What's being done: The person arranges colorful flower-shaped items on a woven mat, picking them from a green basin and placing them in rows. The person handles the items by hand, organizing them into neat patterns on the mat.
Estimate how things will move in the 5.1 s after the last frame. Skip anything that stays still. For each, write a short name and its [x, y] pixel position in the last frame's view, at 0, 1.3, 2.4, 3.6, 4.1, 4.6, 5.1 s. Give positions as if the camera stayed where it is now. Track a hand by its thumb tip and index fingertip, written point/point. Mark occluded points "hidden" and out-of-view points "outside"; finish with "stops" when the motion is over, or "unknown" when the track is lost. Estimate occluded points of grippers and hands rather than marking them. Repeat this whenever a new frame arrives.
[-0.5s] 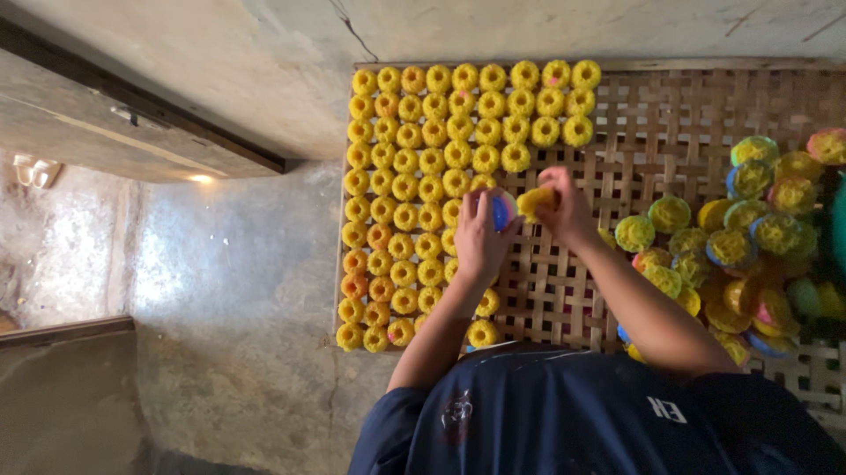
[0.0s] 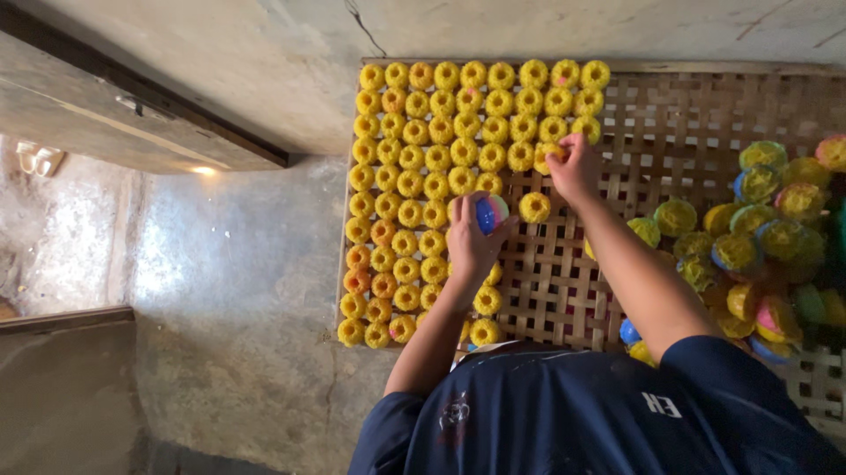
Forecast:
stack of colorful plastic molds: [490, 214] [481, 218] [585, 236] [637, 225] [578, 254] [644, 242] hidden
yellow flower-shaped cake: [534, 207] [537, 211] [580, 154] stops
yellow flower-shaped cake: hidden hidden hidden [552, 272] [527, 236] stops
left hand: [518, 218]/[482, 193] [506, 224]/[473, 201] [594, 226]/[578, 207] [557, 279]/[544, 247] [506, 232]/[501, 215] [515, 225]/[511, 206] [525, 233]/[525, 211]
right hand: [549, 156]/[565, 145] [544, 203]/[552, 193] [593, 237]/[593, 181] [643, 232]/[650, 202] [577, 260]/[605, 226] [604, 260]/[638, 242] [757, 205]/[784, 197]

